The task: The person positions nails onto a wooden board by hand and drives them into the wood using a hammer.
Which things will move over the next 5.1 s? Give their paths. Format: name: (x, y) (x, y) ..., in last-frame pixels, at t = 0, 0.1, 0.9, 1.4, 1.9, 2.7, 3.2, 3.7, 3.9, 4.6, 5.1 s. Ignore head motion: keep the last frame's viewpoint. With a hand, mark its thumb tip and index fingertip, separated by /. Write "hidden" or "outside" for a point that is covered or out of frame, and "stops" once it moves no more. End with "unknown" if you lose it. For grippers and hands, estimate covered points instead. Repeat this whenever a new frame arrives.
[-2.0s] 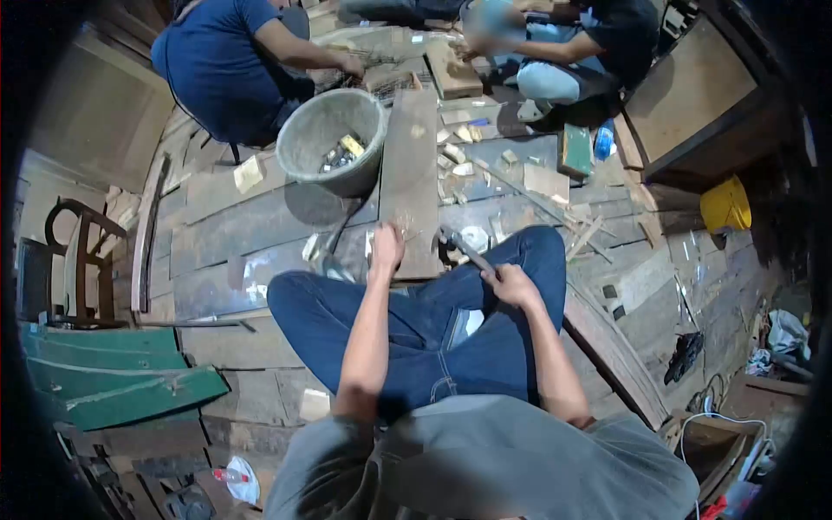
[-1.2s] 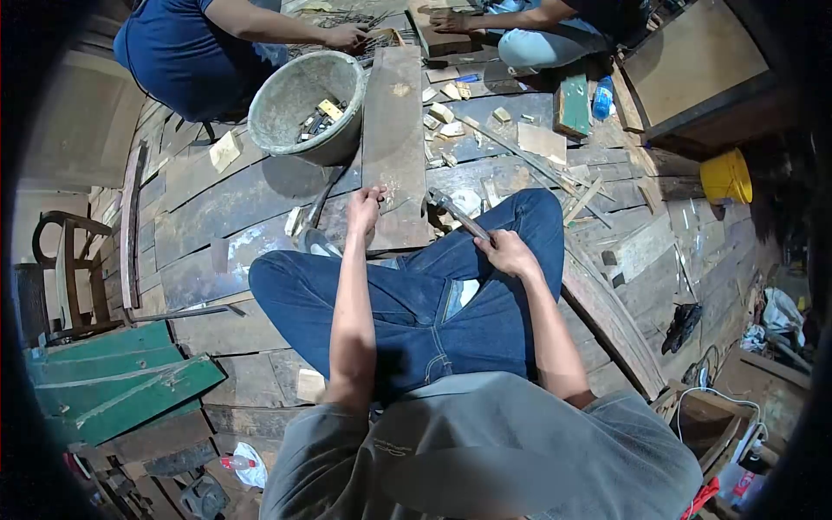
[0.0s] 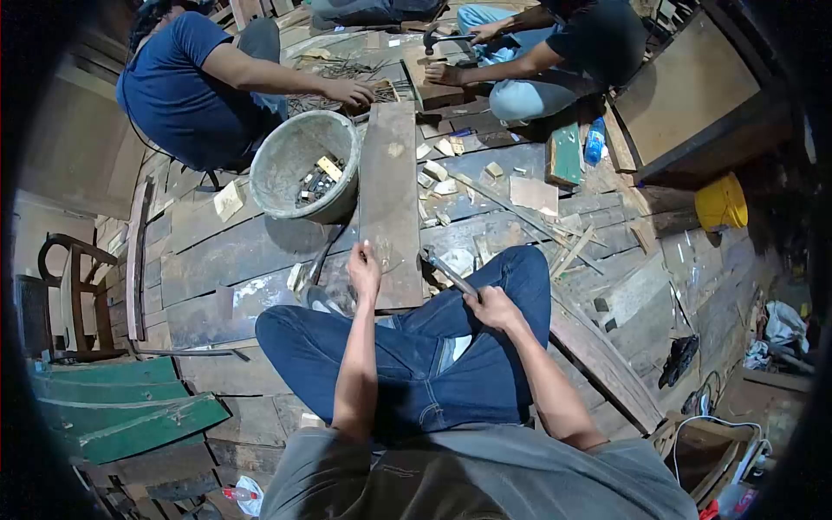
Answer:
claw hammer with metal handle: (454, 277) (452, 276) (454, 271) (456, 269) (454, 268) (454, 267) (453, 266) (451, 265) (449, 266) (415, 246) (404, 240)
left hand: (369, 242)/(366, 249) (373, 242)/(370, 249) (389, 275)/(385, 264) (396, 259)/(398, 264) (393, 231)/(391, 230) (364, 241)/(356, 235) (367, 235)/(366, 237) (370, 237)/(371, 239) (372, 232)/(373, 237) (369, 227)/(371, 227) (368, 230)/(374, 222)
right hand: (466, 298)/(477, 305) (466, 297)/(478, 304) (465, 289)/(480, 298) (465, 285)/(478, 295) (461, 284)/(475, 293) (461, 283)/(479, 295) (461, 284)/(478, 293) (460, 284)/(477, 292) (458, 283)/(475, 294) (418, 271)/(433, 291) (403, 266)/(418, 280)

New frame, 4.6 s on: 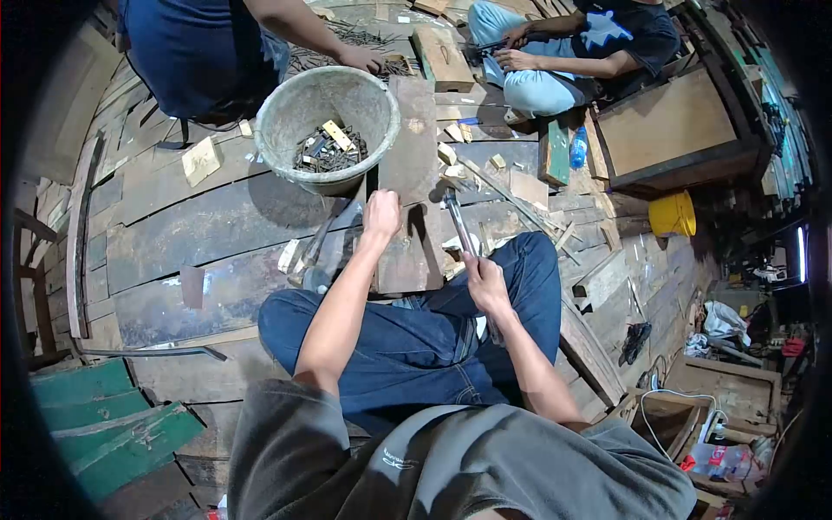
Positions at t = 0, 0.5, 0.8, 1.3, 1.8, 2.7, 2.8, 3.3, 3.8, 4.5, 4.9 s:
claw hammer with metal handle: (460, 227) (449, 220) (444, 220) (443, 225) (437, 218) (437, 215) (430, 218) (437, 214) (434, 219) (442, 209) (440, 208)
right hand: (466, 253)/(473, 273) (450, 246)/(456, 262) (447, 248)/(453, 265) (445, 249)/(451, 268) (438, 242)/(446, 259) (436, 243)/(443, 259) (437, 243)/(445, 258) stops

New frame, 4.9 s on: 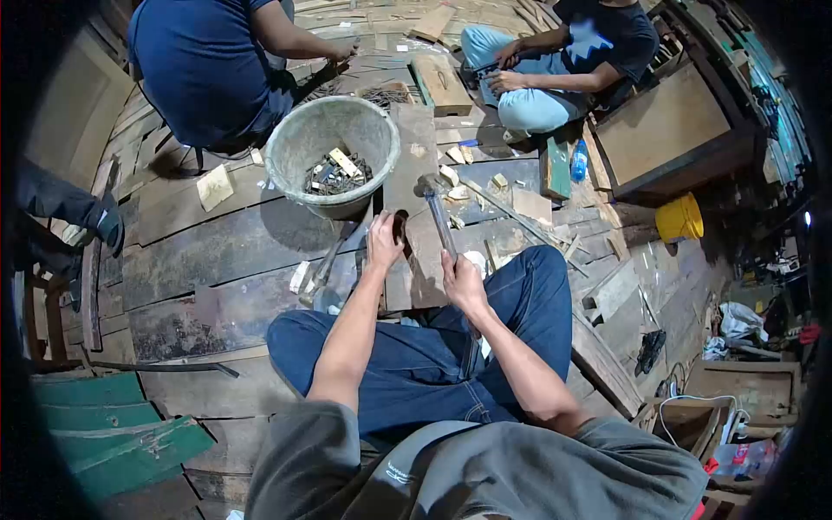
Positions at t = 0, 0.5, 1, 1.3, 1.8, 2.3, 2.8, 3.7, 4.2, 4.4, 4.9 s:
claw hammer with metal handle: (441, 225) (439, 229) (442, 242) (450, 248) (442, 241) (448, 232) (447, 242) (448, 253) stops
thin rusty nail: (399, 220) (400, 221) (402, 224) (404, 226) (404, 224) (404, 223) (406, 223) (384, 238) (384, 250) stops
left hand: (397, 228)/(394, 217) (401, 227)/(395, 217) (403, 228)/(399, 223) (408, 228)/(403, 225) (406, 229)/(401, 223) (407, 229)/(399, 221) (407, 226)/(402, 223) (384, 248)/(375, 244) (388, 262)/(378, 256) (388, 258)/(379, 255) (387, 252)/(378, 261)
right hand: (442, 253)/(450, 268) (443, 252)/(452, 270) (447, 266)/(455, 281) (454, 267)/(460, 284) (447, 266)/(454, 279) (451, 258)/(458, 277) (455, 266)/(462, 279) (454, 268)/(459, 283) (456, 271)/(462, 287) (453, 267)/(457, 280) (457, 270)/(462, 285)

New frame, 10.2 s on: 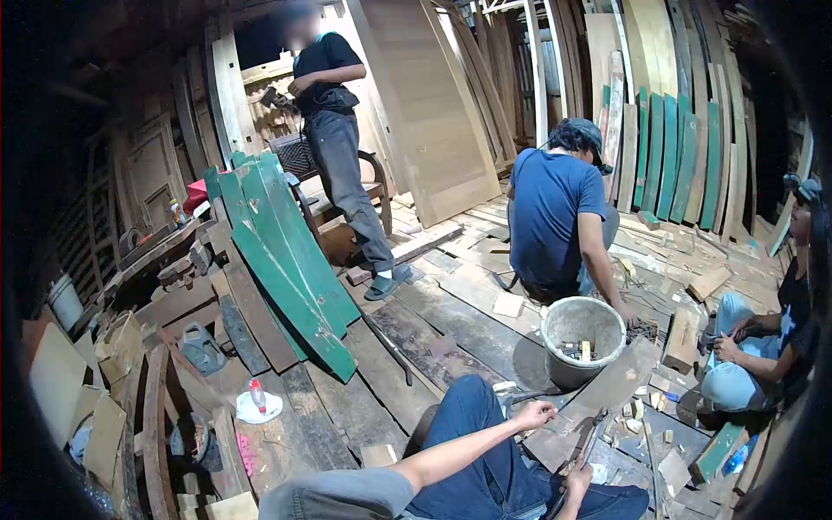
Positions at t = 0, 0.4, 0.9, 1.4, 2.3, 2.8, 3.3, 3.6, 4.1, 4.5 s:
left hand: (558, 410)/(554, 415) (556, 412)/(552, 416) (556, 412)/(553, 415) (557, 412)/(553, 417) (575, 406)/(572, 410) (569, 410)/(562, 407) stops

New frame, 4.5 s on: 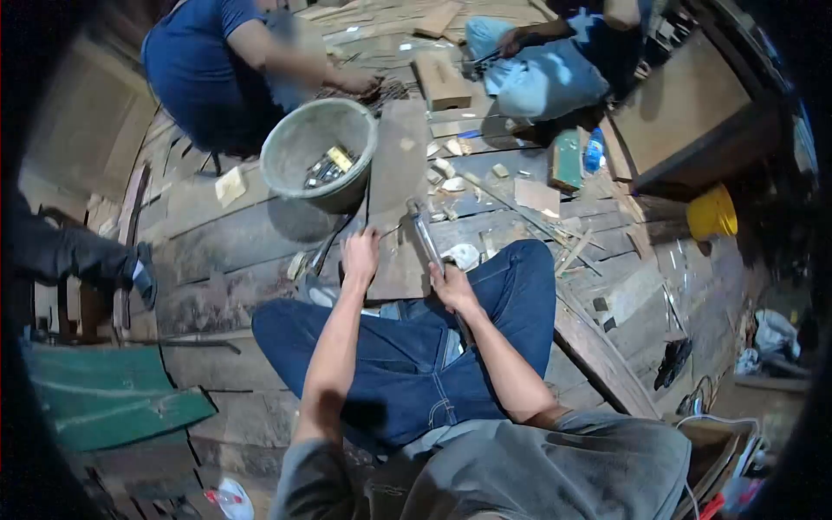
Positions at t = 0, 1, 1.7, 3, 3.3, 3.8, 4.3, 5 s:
claw hammer with metal handle: (428, 240) (430, 244) (428, 246) (429, 242) (428, 241) (428, 242) (427, 239) (412, 248)

